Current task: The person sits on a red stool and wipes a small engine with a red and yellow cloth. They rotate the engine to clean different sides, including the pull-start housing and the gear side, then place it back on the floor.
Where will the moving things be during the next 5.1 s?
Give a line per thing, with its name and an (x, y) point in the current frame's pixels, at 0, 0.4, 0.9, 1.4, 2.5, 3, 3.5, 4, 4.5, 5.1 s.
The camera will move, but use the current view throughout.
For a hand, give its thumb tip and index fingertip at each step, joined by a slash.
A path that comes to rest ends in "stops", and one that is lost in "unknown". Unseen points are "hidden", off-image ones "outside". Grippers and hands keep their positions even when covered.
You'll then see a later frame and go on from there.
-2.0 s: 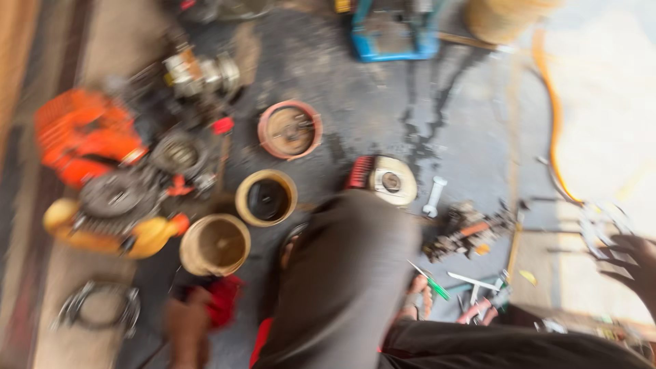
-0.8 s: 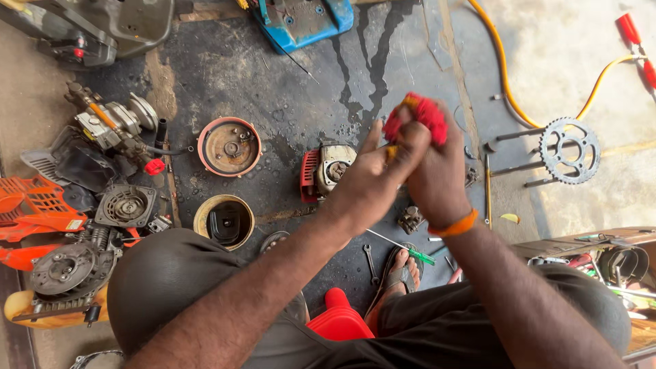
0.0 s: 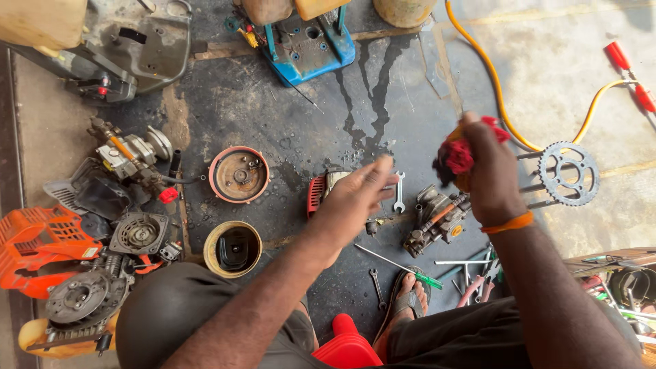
red and yellow cloth: (463, 154) (348, 187) (412, 141) (411, 144) (350, 112) (355, 114) (340, 143) (317, 138) (361, 128) (363, 115)
small engine with red cover: (330, 193) (330, 193) (330, 193) hidden (351, 201) (342, 258) (355, 281) stops
metal sprocket stand with legs: (568, 173) (568, 173) (568, 173) (568, 173) (568, 173) (568, 173) (568, 173) (569, 173) (505, 130) (370, 211)
left hand: (390, 168)/(393, 162) (333, 140)/(353, 153) (385, 148)/(404, 155) (403, 177)/(384, 102) (346, 81)/(346, 97) (356, 88)/(353, 98) (342, 117)/(347, 125) (314, 109)/(320, 120) (368, 102)/(362, 114) (371, 96)/(360, 102)
right hand: (468, 108)/(436, 132) (345, 209)/(349, 178) (402, 129)/(400, 126) (409, 132)/(391, 129) (374, 210)/(365, 224) (377, 265)/(379, 282) (473, 179)/(485, 179) (538, 169)/(554, 176) (473, 152)/(490, 149) (371, 229)/(358, 207)

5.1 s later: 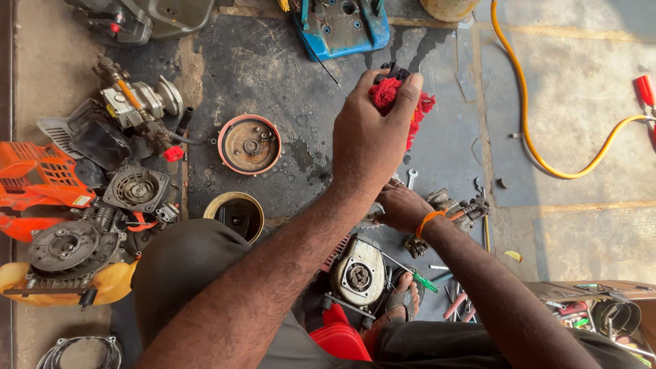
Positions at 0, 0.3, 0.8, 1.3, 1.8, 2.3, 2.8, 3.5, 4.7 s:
red and yellow cloth: (402, 100) (412, 129) (434, 220) (387, 295) (393, 296) (474, 265) (401, 197) (405, 210) (415, 196)
small engine with red cover: (355, 272) (355, 272) (355, 272) (350, 259) (360, 259) (435, 222) (361, 168) (369, 176) (369, 164)
left hand: (418, 81)/(399, 86) (435, 119)/(405, 114) (405, 189)/(381, 196) (340, 224)/(322, 233) (348, 220)/(334, 236) (411, 214)/(377, 172) (353, 182)/(308, 141) (357, 195)/(322, 148) (356, 187)/(323, 140)
right hand: (373, 221)/(364, 197) (423, 166)/(410, 142) (438, 195)/(429, 209) (369, 256)/(380, 284) (381, 263)/(372, 275) (463, 235)/(449, 227) (390, 179)/(392, 158) (391, 193)/(403, 166) (409, 175)/(401, 151)

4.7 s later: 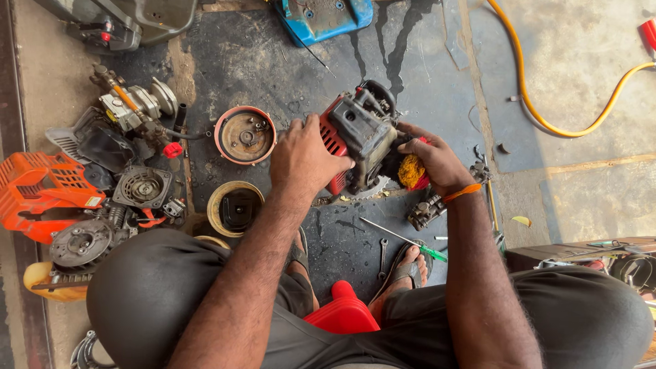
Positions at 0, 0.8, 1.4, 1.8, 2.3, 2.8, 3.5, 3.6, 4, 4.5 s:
red and yellow cloth: (412, 169) (437, 157) (418, 164) (393, 128) (386, 129) (385, 119) (361, 180) (350, 199) (387, 155) (383, 170)
small engine with red cover: (357, 138) (357, 135) (362, 133) (366, 137) (374, 139) (375, 140) (371, 133) (377, 131) (368, 139) (369, 135)
left hand: (350, 165)/(314, 123) (359, 155)/(316, 109) (373, 129)/(313, 92) (389, 78)/(357, 81) (386, 86)/(354, 93) (384, 83)/(357, 92) (383, 79)/(355, 97) (384, 79)/(357, 95) (390, 83)/(361, 97) (391, 83)/(361, 96)
right hand: (403, 148)/(394, 127) (445, 135)/(435, 129) (434, 132)/(417, 136) (423, 118)/(401, 115) (388, 131)/(391, 129) (389, 123)/(395, 120) (356, 182)/(358, 179) (358, 194)/(360, 192) (379, 173)/(391, 154) (381, 194)/(385, 170)

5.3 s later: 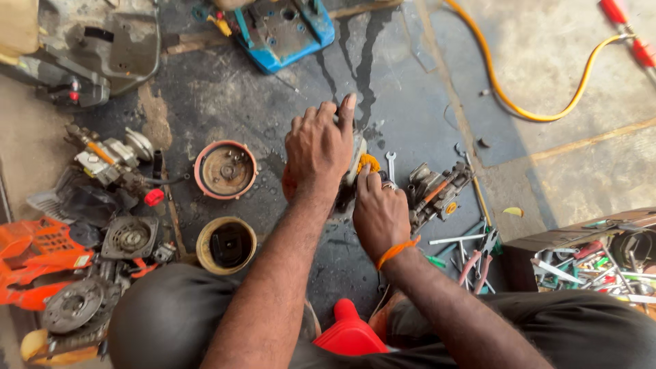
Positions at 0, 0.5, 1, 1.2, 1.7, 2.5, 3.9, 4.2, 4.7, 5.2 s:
red and yellow cloth: (366, 169) (379, 186) (359, 135) (355, 147) (389, 175) (388, 165) (409, 154) (367, 187) (368, 157) (372, 136)
left hand: (352, 100)/(331, 116) (322, 82)/(320, 79) (335, 87)/(336, 98) (338, 88)/(337, 96) (341, 88)/(326, 81) (353, 92)/(332, 84) (351, 89)/(324, 83) (354, 91)/(326, 84) (350, 91)/(325, 85) (348, 91)/(322, 82)
right hand: (367, 195)/(369, 163) (383, 176)/(385, 167) (351, 160)/(355, 140) (356, 167)/(353, 149) (390, 179)/(388, 168) (385, 159)/(383, 143) (408, 155)/(406, 141) (373, 176)/(375, 165) (377, 158)/(375, 148) (377, 129)/(377, 123)

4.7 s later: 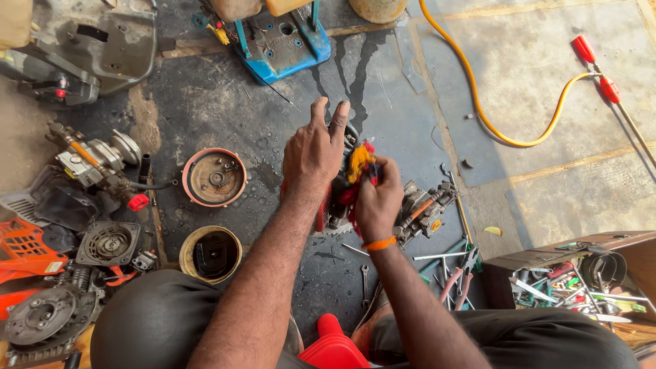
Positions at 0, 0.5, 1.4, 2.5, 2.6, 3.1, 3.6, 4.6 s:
red and yellow cloth: (359, 172) (363, 152) (336, 168) (375, 183) (380, 182) (380, 186) (366, 159) (366, 147)
small engine with red cover: (334, 181) (336, 181) (330, 183) (351, 185) (354, 184) (356, 187) (349, 184) (347, 184)
left hand: (345, 108)/(320, 100) (343, 108)/(317, 98) (337, 101)/(334, 106) (346, 104)/(372, 132) (350, 103)/(375, 132) (353, 106)/(373, 135) (344, 104)/(348, 106) (346, 103)/(347, 107)
right hand: (368, 174)/(366, 164) (369, 145)/(368, 140) (345, 186)/(339, 159) (387, 220)/(365, 180) (391, 218)/(363, 180) (388, 221)/(370, 182) (382, 191)/(358, 153) (371, 189)/(355, 139)

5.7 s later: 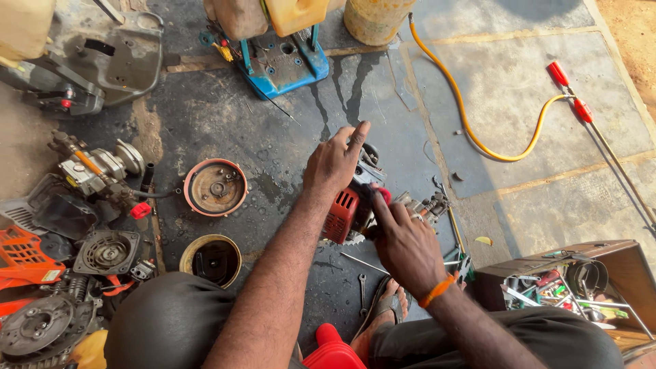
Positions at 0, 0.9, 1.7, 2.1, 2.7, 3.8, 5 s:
red and yellow cloth: (379, 200) (385, 212) (357, 228) (361, 218) (360, 224) (407, 211) (363, 237)
left hand: (363, 125)/(352, 131) (360, 126)/(353, 136) (362, 126)/(354, 136) (373, 131)/(355, 132) (371, 134)/(353, 133) (371, 131)/(350, 124) (361, 127)/(341, 123)
right hand: (372, 232)/(378, 196) (392, 222)/(397, 206) (362, 247)/(366, 227) (356, 230)/(365, 217) (361, 229)/(367, 215) (421, 205)/(431, 195) (368, 234)/(373, 224)

